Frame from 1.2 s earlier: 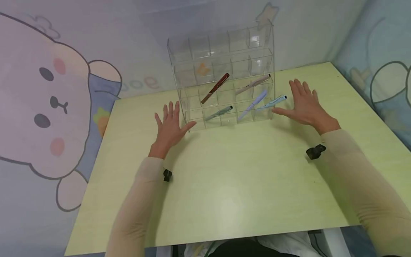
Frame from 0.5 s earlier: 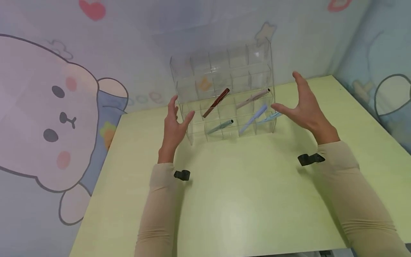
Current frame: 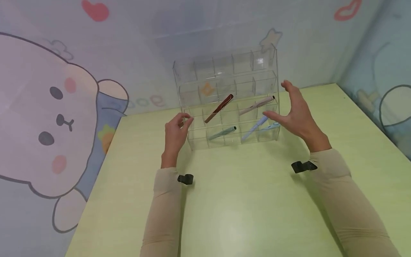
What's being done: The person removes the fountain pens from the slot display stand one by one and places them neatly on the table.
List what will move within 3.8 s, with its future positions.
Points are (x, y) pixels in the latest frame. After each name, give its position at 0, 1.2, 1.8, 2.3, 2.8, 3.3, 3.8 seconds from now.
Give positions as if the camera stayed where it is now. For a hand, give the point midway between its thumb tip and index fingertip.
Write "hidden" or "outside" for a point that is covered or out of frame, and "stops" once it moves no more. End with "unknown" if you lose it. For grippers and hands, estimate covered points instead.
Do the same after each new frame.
beige fountain pen: (258, 106) (257, 106) (259, 102) (272, 91) (287, 91) (279, 101) (239, 132)
right hand: (269, 99) (259, 101) (262, 101) (276, 87) (295, 81) (283, 87) (239, 114)

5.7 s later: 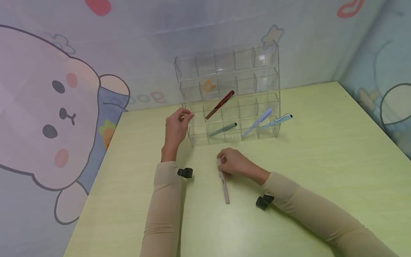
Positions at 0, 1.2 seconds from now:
right hand: (216, 160) (222, 140)

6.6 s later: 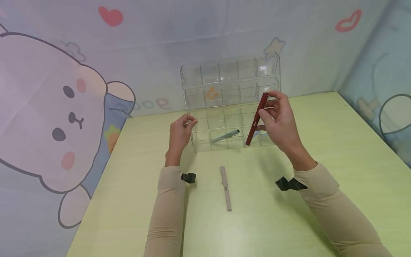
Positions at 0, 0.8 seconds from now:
dark red fountain pen: (257, 119) (249, 150)
right hand: (258, 103) (242, 132)

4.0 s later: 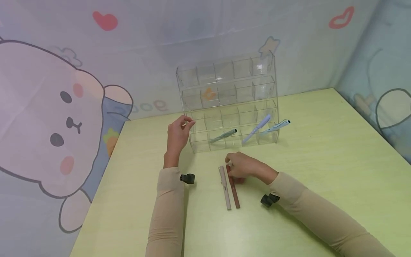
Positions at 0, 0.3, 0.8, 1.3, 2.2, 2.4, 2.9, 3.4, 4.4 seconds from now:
light blue fountain pen: (275, 128) (275, 128) (275, 128) (275, 128) (275, 128) (275, 128) (276, 127) (278, 123) (290, 108)
right hand: (225, 164) (225, 160) (243, 136) (263, 118) (274, 120) (273, 122) (273, 126) (274, 121) (286, 105)

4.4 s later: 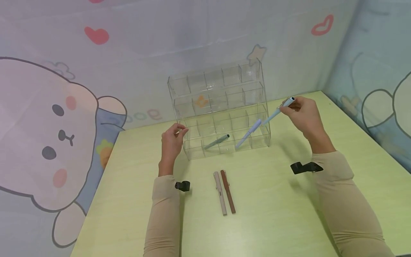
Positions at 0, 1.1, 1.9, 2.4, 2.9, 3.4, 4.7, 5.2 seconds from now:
light blue fountain pen: (277, 112) (281, 106) (277, 112) (272, 118) (263, 134) (255, 152) (239, 179) (237, 188)
right hand: (275, 108) (284, 95) (279, 97) (272, 104) (260, 118) (248, 135) (230, 162) (228, 171)

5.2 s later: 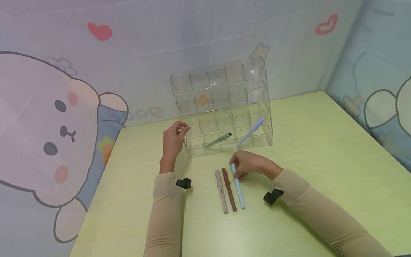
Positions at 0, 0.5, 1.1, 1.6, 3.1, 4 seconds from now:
right hand: (229, 169) (229, 170) (230, 172) (229, 171) (249, 132) (256, 123)

